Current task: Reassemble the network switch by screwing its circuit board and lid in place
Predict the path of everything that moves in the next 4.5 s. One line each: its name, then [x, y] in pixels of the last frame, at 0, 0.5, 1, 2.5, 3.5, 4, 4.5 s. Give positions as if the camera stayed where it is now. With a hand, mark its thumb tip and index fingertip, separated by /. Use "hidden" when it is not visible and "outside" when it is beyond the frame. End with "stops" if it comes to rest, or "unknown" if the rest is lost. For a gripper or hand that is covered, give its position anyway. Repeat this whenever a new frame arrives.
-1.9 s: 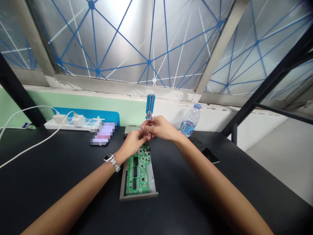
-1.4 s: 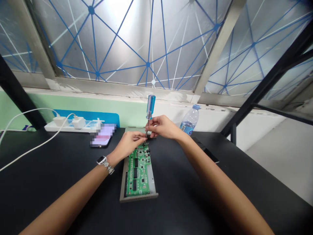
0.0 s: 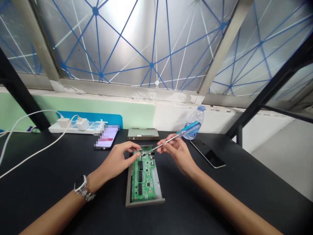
blue-handled screwdriver: [178, 135] [180, 143] [180, 144] [177, 146] [180, 139] [152, 110] [148, 118]
switch chassis with green circuit board: [144, 175] [144, 175] [144, 175] [144, 175] [152, 173] [155, 174] [155, 174]
left hand: [139, 153]/[141, 150] [140, 157]/[142, 159] [140, 156]/[142, 154] [116, 153]/[117, 157] [135, 155]/[144, 148] [146, 139]/[150, 134] [145, 142]/[150, 141]
right hand: [163, 141]/[168, 140] [166, 146]/[173, 147] [168, 146]/[173, 147] [165, 144]/[165, 148] [169, 141]/[172, 144] [144, 123]/[145, 121] [143, 130]/[142, 129]

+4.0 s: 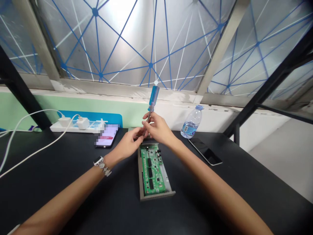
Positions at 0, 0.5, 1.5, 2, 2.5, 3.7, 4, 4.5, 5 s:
blue-handled screwdriver: [151, 109] [147, 116] stops
left hand: [145, 137]/[149, 132] [144, 140]/[149, 139] [143, 140]/[147, 139] [144, 141]/[146, 140] [143, 144]/[145, 139] [142, 154]/[144, 145] [142, 154]/[145, 145] [145, 150]/[146, 140] [144, 138]/[148, 136]
right hand: [143, 122]/[144, 119] [142, 128]/[141, 127] [141, 128]/[138, 127] [140, 123]/[150, 124] [140, 120]/[150, 124] [141, 120]/[148, 124] [142, 119]/[147, 123] stops

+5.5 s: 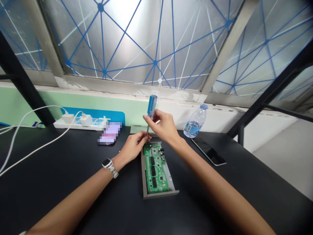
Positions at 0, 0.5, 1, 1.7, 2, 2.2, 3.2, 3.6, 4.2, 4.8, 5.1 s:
left hand: [148, 137]/[152, 135] [148, 137]/[152, 135] [149, 137]/[152, 135] [150, 137]/[148, 138] [152, 137]/[150, 141] [152, 137]/[152, 139] [153, 137]/[151, 142] [150, 138]/[151, 138] [152, 137]/[149, 141] [148, 138]/[149, 138] [150, 138]/[149, 141]
right hand: [145, 117]/[154, 123] [148, 118]/[146, 120] [146, 126]/[149, 125] [147, 127]/[146, 125] [143, 127]/[145, 127] [144, 128]/[149, 128] [142, 129]/[143, 131] [146, 130]/[149, 130] [145, 131]/[143, 129] [146, 130]/[147, 129] [145, 131]/[143, 130]

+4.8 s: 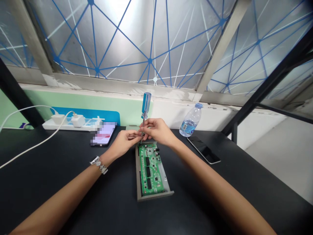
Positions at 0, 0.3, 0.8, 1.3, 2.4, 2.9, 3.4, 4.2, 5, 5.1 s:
blue-handled screwdriver: [145, 114] [144, 115] [145, 113] [176, 125] [176, 143] [177, 144] [177, 144] [180, 144] stops
small silver screw: hidden hidden hidden [146, 146] [144, 153] [143, 153] [144, 153] [117, 150] stops
left hand: [143, 138]/[144, 138] [145, 138]/[144, 141] [143, 138]/[144, 137] [137, 145]/[138, 144] [141, 154]/[142, 156] [140, 154]/[141, 155] [140, 155]/[143, 156] [115, 148]/[115, 151] [115, 148]/[116, 151] [118, 149]/[122, 150]
right hand: [140, 130]/[141, 129] [139, 131]/[137, 130] [141, 130]/[141, 131] [164, 132]/[167, 131] [167, 144]/[170, 146] [168, 144]/[172, 146] [167, 143]/[171, 147] stops

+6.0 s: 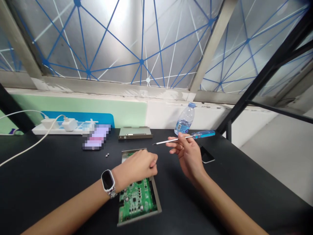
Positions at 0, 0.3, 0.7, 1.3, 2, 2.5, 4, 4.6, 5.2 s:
blue-handled screwdriver: [191, 136] [186, 135] [149, 114] [145, 116] stops
switch chassis with green circuit board: [138, 189] [138, 185] [138, 180] stops
left hand: [151, 168]/[149, 170] [143, 151]/[141, 152] [136, 146]/[140, 148] [141, 144]/[145, 143] [142, 145]/[144, 145] [141, 146]/[144, 144] [144, 141]/[149, 139] [143, 142]/[147, 140] [143, 142]/[146, 141]
right hand: [179, 133]/[180, 137] [173, 135]/[175, 138] [139, 125]/[141, 127] [139, 128]/[139, 129] [137, 129]/[141, 130] [137, 120]/[150, 127] [140, 121]/[142, 124] [139, 120]/[149, 125] [140, 133]/[144, 135]

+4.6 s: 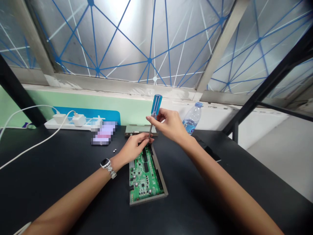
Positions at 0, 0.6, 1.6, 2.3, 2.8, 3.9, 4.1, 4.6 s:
left hand: [150, 139]/[154, 137] [150, 139]/[153, 139] [153, 138]/[153, 145] [150, 139]/[151, 139] [155, 138]/[153, 143] [155, 139]/[155, 143] [153, 141]/[153, 140] [152, 139]/[151, 144]
right hand: [148, 118]/[158, 122] [149, 131]/[152, 133] [147, 134]/[146, 135] [151, 125]/[150, 126] [142, 131]/[142, 132] [144, 131]/[146, 133] [148, 131]/[152, 132] [145, 135]/[143, 134]

